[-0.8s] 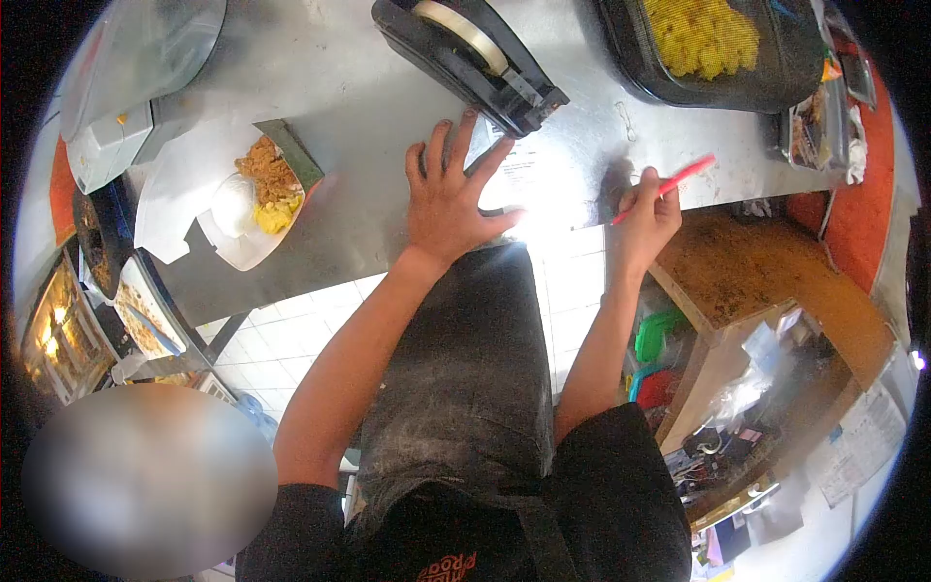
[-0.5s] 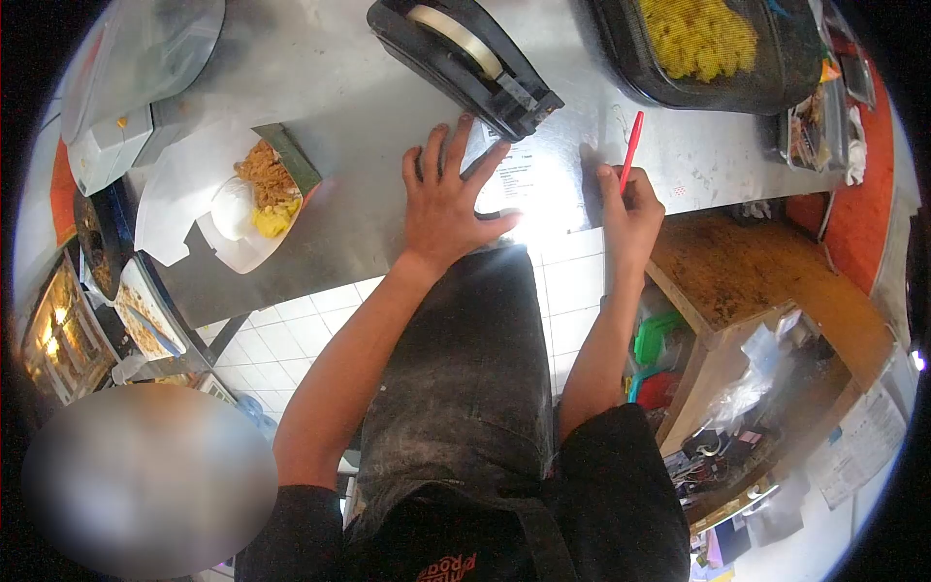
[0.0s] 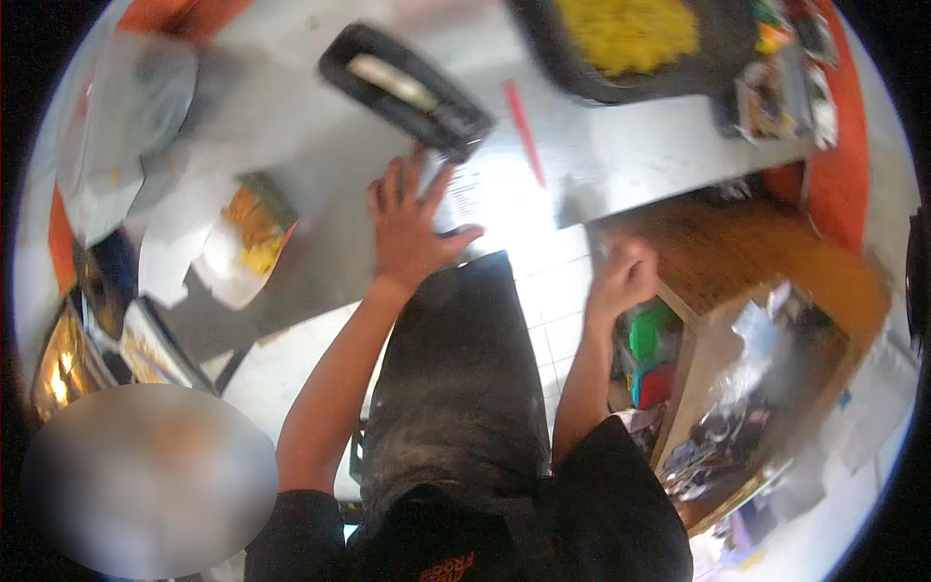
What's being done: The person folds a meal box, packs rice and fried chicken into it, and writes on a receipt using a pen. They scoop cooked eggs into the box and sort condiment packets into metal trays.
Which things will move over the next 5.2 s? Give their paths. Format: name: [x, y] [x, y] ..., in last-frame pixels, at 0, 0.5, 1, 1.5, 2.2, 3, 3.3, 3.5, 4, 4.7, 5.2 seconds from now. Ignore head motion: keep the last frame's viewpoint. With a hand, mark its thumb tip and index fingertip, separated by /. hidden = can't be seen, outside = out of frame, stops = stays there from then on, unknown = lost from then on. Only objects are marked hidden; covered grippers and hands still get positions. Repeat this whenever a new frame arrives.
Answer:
steel pan lid: hidden hidden [821, 35] [821, 35] [821, 35] [832, 35] [832, 34] [829, 77] [841, 45] hidden hidden
left hand: [479, 231]/[450, 165] [487, 235]/[480, 225] [758, 117]/[754, 116] [775, 83]/[770, 77] [761, 139]/[759, 129] [782, 142]/[777, 134] [793, 110]/[783, 104] [764, 120]/[756, 118] unknown
right hand: [615, 240]/[613, 239] [782, 298]/[774, 287] [824, 61]/[819, 56] [806, 43]/[801, 45] [804, 108]/[798, 87] [842, 47]/[840, 41] unknown

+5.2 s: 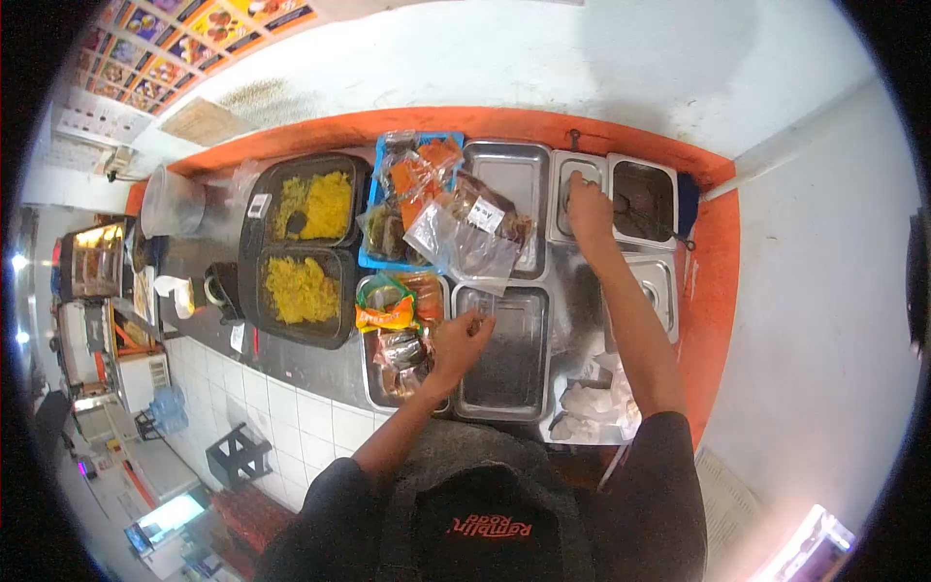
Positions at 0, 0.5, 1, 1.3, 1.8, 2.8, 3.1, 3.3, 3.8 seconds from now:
steel pan lid with notch: [580, 194] [572, 215] [572, 219] [656, 226] [649, 291] stops
clear plastic bag with white label: [471, 233] [471, 233] [471, 233] [471, 233] [471, 233] [496, 196] [473, 231] stops
left hand: [492, 320]/[487, 323] [395, 349]/[396, 351] [403, 383]/[403, 386] [386, 383]/[389, 384] [397, 380]/[397, 380] [393, 374]/[394, 374] [382, 388]/[385, 390] [356, 362]/[359, 359] [339, 360]/[326, 336]
right hand: [576, 195]/[579, 180] [562, 218]/[572, 192] [563, 223]/[572, 197] [648, 242]/[661, 221] [650, 281]/[656, 268] [504, 204]/[510, 194] [496, 249]/[496, 231] [596, 340]/[592, 333] [560, 421]/[590, 411]

